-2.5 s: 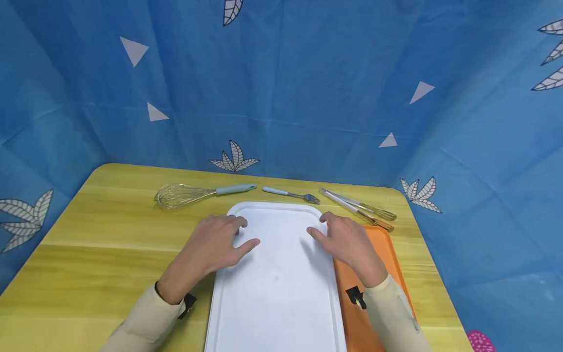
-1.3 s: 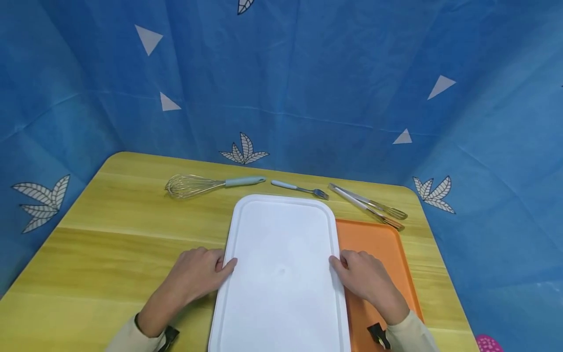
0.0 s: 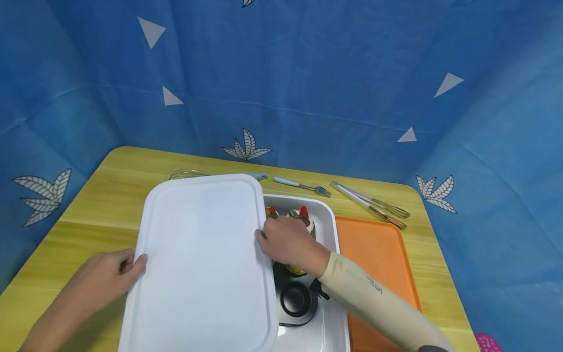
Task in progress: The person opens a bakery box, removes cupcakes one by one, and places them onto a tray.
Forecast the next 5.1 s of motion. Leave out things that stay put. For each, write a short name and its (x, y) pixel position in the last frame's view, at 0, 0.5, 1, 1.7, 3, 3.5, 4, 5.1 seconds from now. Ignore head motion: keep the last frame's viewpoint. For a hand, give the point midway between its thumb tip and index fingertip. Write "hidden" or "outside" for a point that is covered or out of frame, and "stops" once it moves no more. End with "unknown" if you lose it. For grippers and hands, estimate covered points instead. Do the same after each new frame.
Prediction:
white plastic box lid: (201, 260) (165, 264) (142, 272) (132, 279) (137, 282) (136, 283) (137, 275) (137, 275)
left hand: (142, 264) (105, 269) (81, 274) (72, 286) (80, 291) (86, 283) (140, 255) (235, 244)
right hand: (268, 238) (234, 234) (211, 237) (200, 245) (197, 246) (195, 240) (211, 249) (262, 283)

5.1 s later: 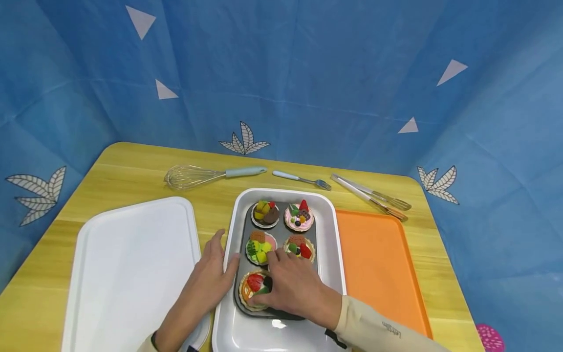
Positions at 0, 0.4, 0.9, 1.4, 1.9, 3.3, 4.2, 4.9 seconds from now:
cream cupcake with strawberry, orange slice and dark berry: (255, 289) (255, 289) (256, 288) (256, 285) (274, 256) (350, 216) stops
right hand: (262, 279) (260, 289) (261, 290) (261, 286) (280, 259) (346, 223) (349, 218) (352, 209)

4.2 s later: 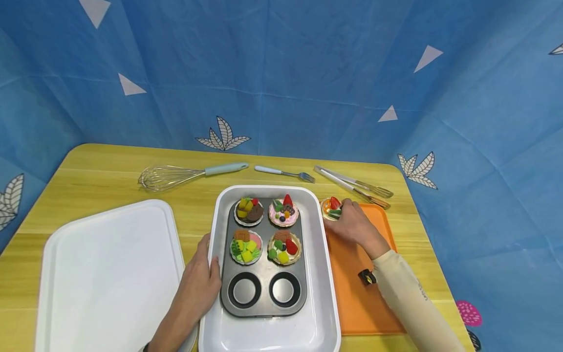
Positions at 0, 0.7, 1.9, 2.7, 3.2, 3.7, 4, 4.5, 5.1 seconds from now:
cream cupcake with red, yellow and green fruit: (284, 247) (284, 247) (284, 247) (283, 245) (284, 243) (287, 237) (293, 229) (329, 209) (370, 202)
right hand: (333, 211) (336, 202) (282, 241) (285, 241) (285, 242) (289, 238) (296, 231) (329, 213) (366, 207)

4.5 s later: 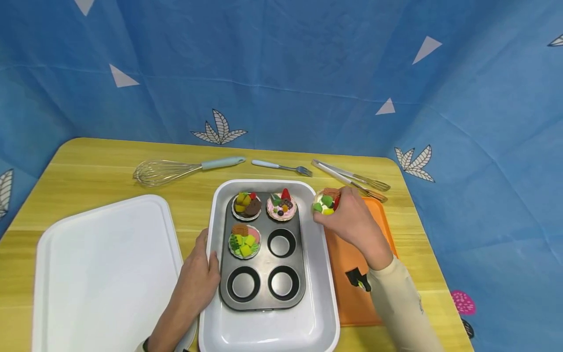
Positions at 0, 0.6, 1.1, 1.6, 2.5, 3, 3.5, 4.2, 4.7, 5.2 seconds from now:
cream cupcake with red, yellow and green fruit: (327, 203) (368, 196) (372, 200) (371, 201) stops
right hand: (327, 208) (364, 202) (369, 205) (369, 205) (369, 204) (348, 191) (293, 200) (253, 229) (246, 241) (246, 241)

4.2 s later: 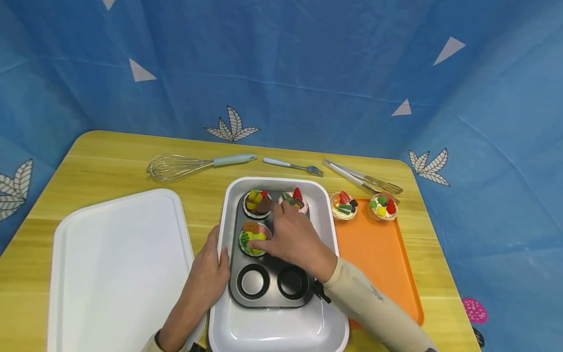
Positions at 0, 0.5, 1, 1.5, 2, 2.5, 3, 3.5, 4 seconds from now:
pink cupcake with green and yellow fruit and biscuit: (255, 239) (255, 239) (254, 239) (254, 238) (254, 238) (256, 233) (271, 220) (317, 205) (360, 203)
right hand: (264, 227) (257, 239) (256, 239) (257, 236) (256, 236) (260, 233) (275, 221) (317, 208) (356, 210)

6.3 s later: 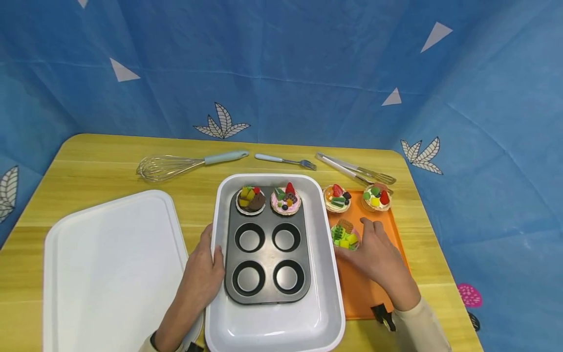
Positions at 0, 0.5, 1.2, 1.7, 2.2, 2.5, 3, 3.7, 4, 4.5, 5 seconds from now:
pink frosted cupcake with strawberry and berries: (285, 199) (285, 199) (285, 199) (285, 198) (285, 198) (284, 197) (285, 197) (286, 193) (295, 188) (342, 192) (383, 206)
right hand: (349, 232) (330, 204) (284, 194) (283, 204) (282, 207) (282, 206) (284, 208) (286, 204) (295, 200) (339, 201) (377, 215)

